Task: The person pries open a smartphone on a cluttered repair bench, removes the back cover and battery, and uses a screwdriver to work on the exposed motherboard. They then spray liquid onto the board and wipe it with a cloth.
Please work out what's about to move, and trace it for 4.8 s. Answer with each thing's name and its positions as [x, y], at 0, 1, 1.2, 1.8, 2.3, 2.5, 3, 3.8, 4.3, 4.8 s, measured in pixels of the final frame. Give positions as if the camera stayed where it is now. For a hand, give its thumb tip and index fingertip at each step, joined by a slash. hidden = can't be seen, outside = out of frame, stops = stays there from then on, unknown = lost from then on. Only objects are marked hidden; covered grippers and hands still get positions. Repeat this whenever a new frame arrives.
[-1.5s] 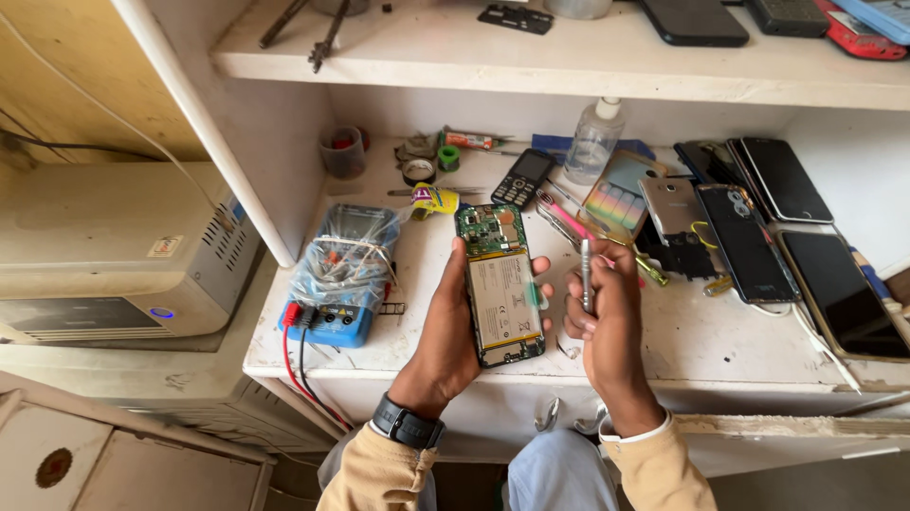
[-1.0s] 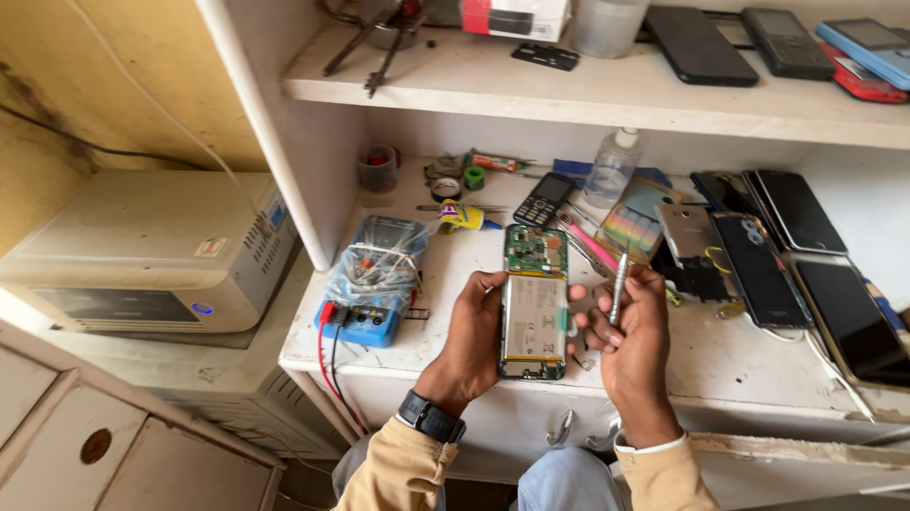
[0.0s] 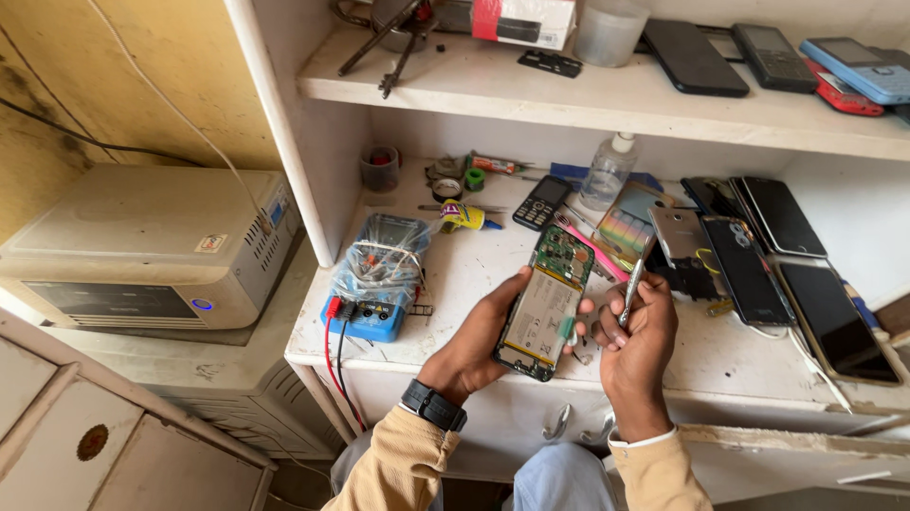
opened smartphone body: [546, 304] [491, 301] [485, 311] [506, 289] [520, 294] [520, 298] [521, 296] [512, 301] [518, 304] [524, 310]
silver precision screwdriver: [631, 288] [652, 336] [651, 338] [638, 335] [611, 286] [606, 315] [584, 313] [611, 301] [641, 281] [615, 291]
silver phone battery with yellow edges: [542, 318] [505, 317] [501, 328] [530, 303] [537, 307] [532, 314] [534, 312] [525, 316] [528, 316] [539, 322]
green phone motherboard: [563, 255] [495, 246] [489, 255] [509, 238] [523, 243] [526, 247] [524, 244] [510, 248] [517, 252] [530, 260]
left hand: [524, 267]/[579, 276] [452, 276]/[520, 269] [444, 287]/[515, 280] [471, 267]/[532, 257] [488, 267]/[552, 269] [484, 277]/[538, 281] [476, 259]/[545, 264] [464, 256]/[543, 265] [471, 256]/[547, 268] [488, 262]/[556, 287]
right hand: [651, 286]/[634, 285] [650, 315]/[636, 330] [648, 317]/[634, 332] [638, 313]/[627, 327] [618, 281]/[597, 284] [558, 305]/[570, 299] [559, 309]/[576, 290] [578, 320]/[599, 274] [666, 275]/[642, 271] [625, 290]/[596, 279]

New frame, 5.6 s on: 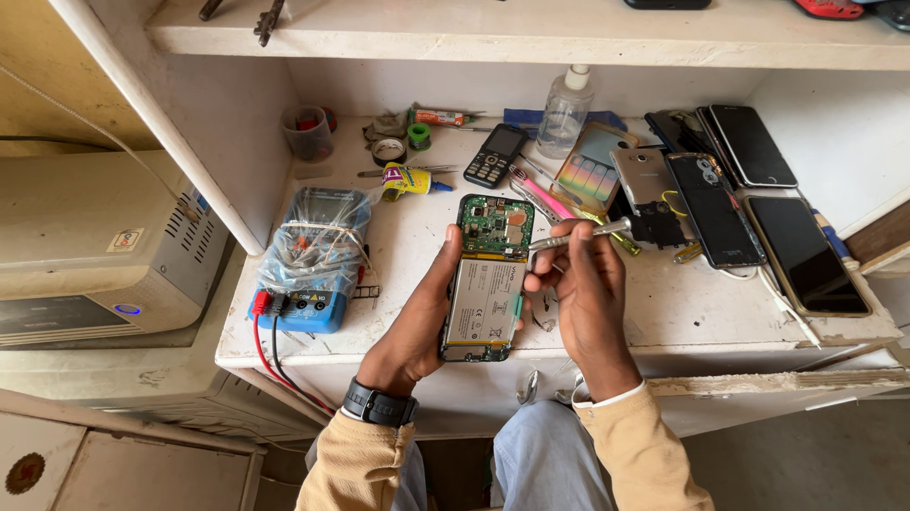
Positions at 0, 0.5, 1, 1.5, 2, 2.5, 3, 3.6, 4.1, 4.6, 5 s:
opened smartphone body: [488, 277] [485, 274] [482, 270] [477, 262] [469, 258] [450, 251] [459, 254] [476, 265] [482, 266] stops
silver precision screwdriver: [573, 237] [593, 245] [538, 249] [532, 244] [624, 216] [590, 190] [588, 218] [538, 278] [539, 293] [545, 293] [538, 315]
silver phone battery with yellow edges: [485, 299] [484, 297] [483, 296] [479, 288] [533, 251] [521, 281] [521, 281] hidden hidden hidden hidden
green phone motherboard: [496, 224] [491, 221] [487, 215] [471, 205] [460, 201] [430, 195] [445, 198] [475, 208] [483, 209] stops
left hand: [448, 229]/[523, 247] [443, 227]/[514, 230] [445, 222]/[509, 233] [428, 214]/[502, 225] [421, 208]/[494, 220] [387, 213]/[467, 204] [399, 214]/[478, 209] [433, 212]/[499, 227] [439, 225]/[497, 230] [444, 223]/[503, 231] [497, 254]/[514, 259]
right hand: [586, 231]/[554, 235] [621, 232]/[589, 244] [495, 256]/[507, 231] [513, 230]/[522, 224] [596, 188]/[609, 188] [563, 190]/[584, 195] [601, 191]/[566, 209] [500, 250]/[510, 240] [504, 257]/[520, 271] [508, 257]/[525, 269] [505, 273]/[522, 285]

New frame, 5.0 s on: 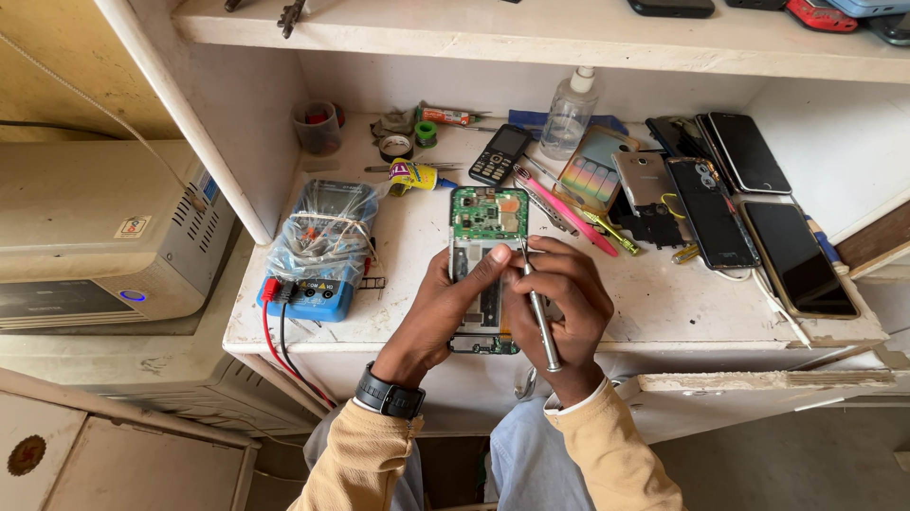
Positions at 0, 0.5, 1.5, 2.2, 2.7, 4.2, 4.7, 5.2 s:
opened smartphone body: [486, 270] [488, 271] [491, 270] [499, 271] [506, 273] [501, 280] stops
silver precision screwdriver: [539, 311] [552, 321] [599, 219] [587, 207] [601, 208] [601, 214] [608, 222] [601, 220]
green phone motherboard: [489, 213] [491, 216] [495, 213] [505, 218] [514, 220] [509, 227] stops
left hand: [500, 251]/[516, 257] [508, 258]/[521, 255] [515, 256]/[524, 243] [524, 266]/[528, 256] [533, 265]/[536, 256] [527, 274]/[531, 263] stops
right hand: [507, 270]/[524, 282] [524, 298]/[546, 293] [566, 211]/[567, 188] [547, 203]/[538, 197] [555, 203]/[550, 195] [558, 208]/[551, 204] stops

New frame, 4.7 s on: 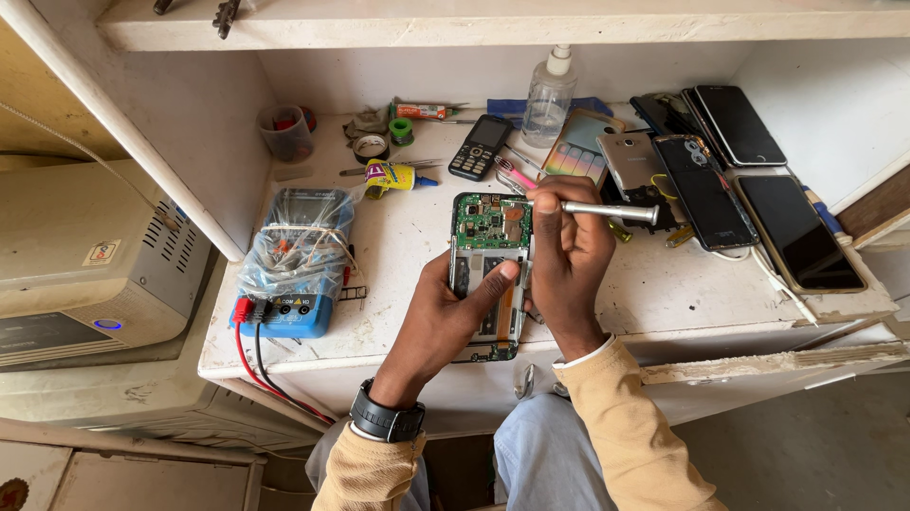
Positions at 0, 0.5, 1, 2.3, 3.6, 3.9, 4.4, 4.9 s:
silver precision screwdriver: [593, 209] [585, 208] [575, 194] [551, 245] [538, 252] [533, 252] stops
green phone motherboard: [493, 221] [489, 222] [488, 222] [477, 216] stops
left hand: [514, 270]/[518, 257] [511, 269]/[516, 262] [512, 269]/[519, 258] [502, 263]/[505, 258] [470, 245]/[494, 242] stops
right hand: [543, 201]/[535, 195] [537, 203]/[530, 197] [545, 191]/[519, 204] [497, 224]/[505, 209] [489, 226]/[498, 207] stops

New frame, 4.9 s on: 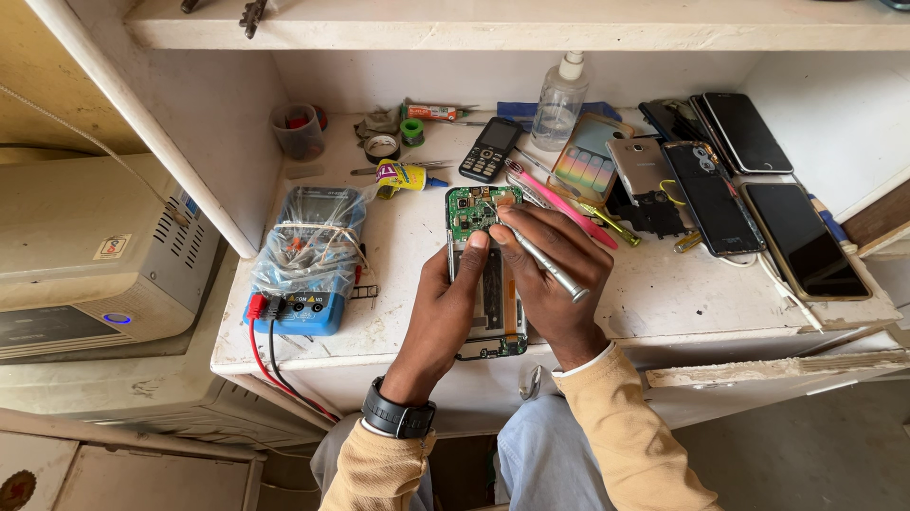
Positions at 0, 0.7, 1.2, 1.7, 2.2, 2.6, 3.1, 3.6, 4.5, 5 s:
silver precision screwdriver: [537, 255] [554, 243] [551, 228] [527, 228] [560, 248] [551, 240] [547, 240] [546, 239] [561, 233] [540, 215]
left hand: [478, 241]/[504, 249] [478, 231]/[503, 232] [433, 215]/[514, 224] [439, 211]/[520, 236] [464, 215]/[503, 218] [470, 220]/[504, 225] [464, 219]/[499, 212] [465, 220]/[500, 219] [464, 221]/[501, 221] [470, 220]/[497, 213]
right hand: [496, 228]/[505, 207] [512, 218]/[519, 190] [502, 237]/[503, 188] [502, 236]/[500, 197] [518, 226]/[534, 220] [512, 225]/[526, 216] [512, 225]/[527, 215] [511, 226]/[524, 215] [527, 207]/[516, 191] [499, 205]/[498, 175]

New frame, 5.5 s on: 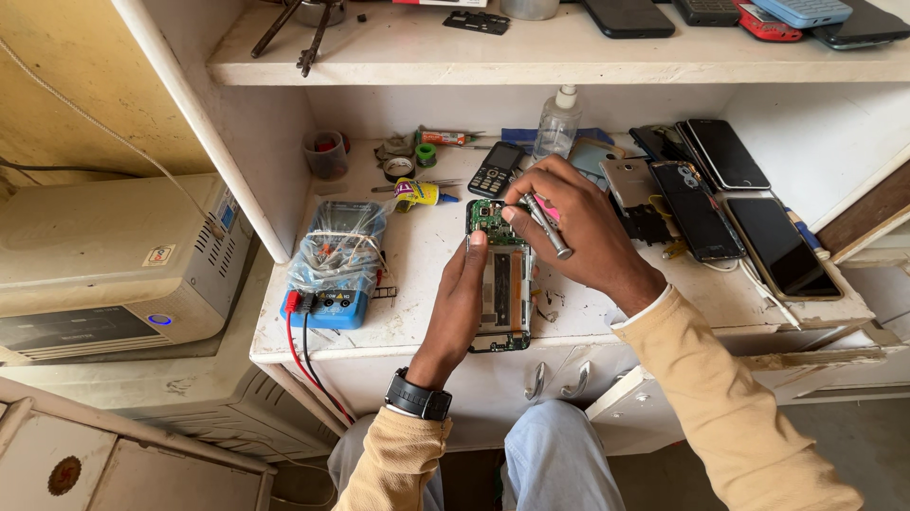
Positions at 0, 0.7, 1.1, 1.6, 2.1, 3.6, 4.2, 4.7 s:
opened smartphone body: [499, 274] [494, 272] [488, 272] [468, 260] [414, 244] [449, 265] stops
silver precision screwdriver: [545, 224] [603, 203] [605, 251] [590, 246] [578, 239] [584, 258] [605, 209] [542, 227]
green phone motherboard: [499, 221] [540, 182] [562, 211] [554, 210] [542, 206] [518, 260] [514, 296] [490, 329]
left hand: [476, 236]/[506, 233] [447, 229]/[515, 243] [440, 230]/[510, 240] [422, 227]/[484, 227] [397, 196]/[414, 205] [506, 270]/[506, 257] [503, 321]/[497, 315] [483, 347]/[482, 345]
right hand: [505, 216]/[512, 202] [563, 178]/[569, 173] [582, 215]/[587, 213] [569, 212]/[578, 212] [560, 209]/[569, 210] [562, 227]/[559, 217] [564, 219]/[564, 232] [531, 238]/[567, 252]

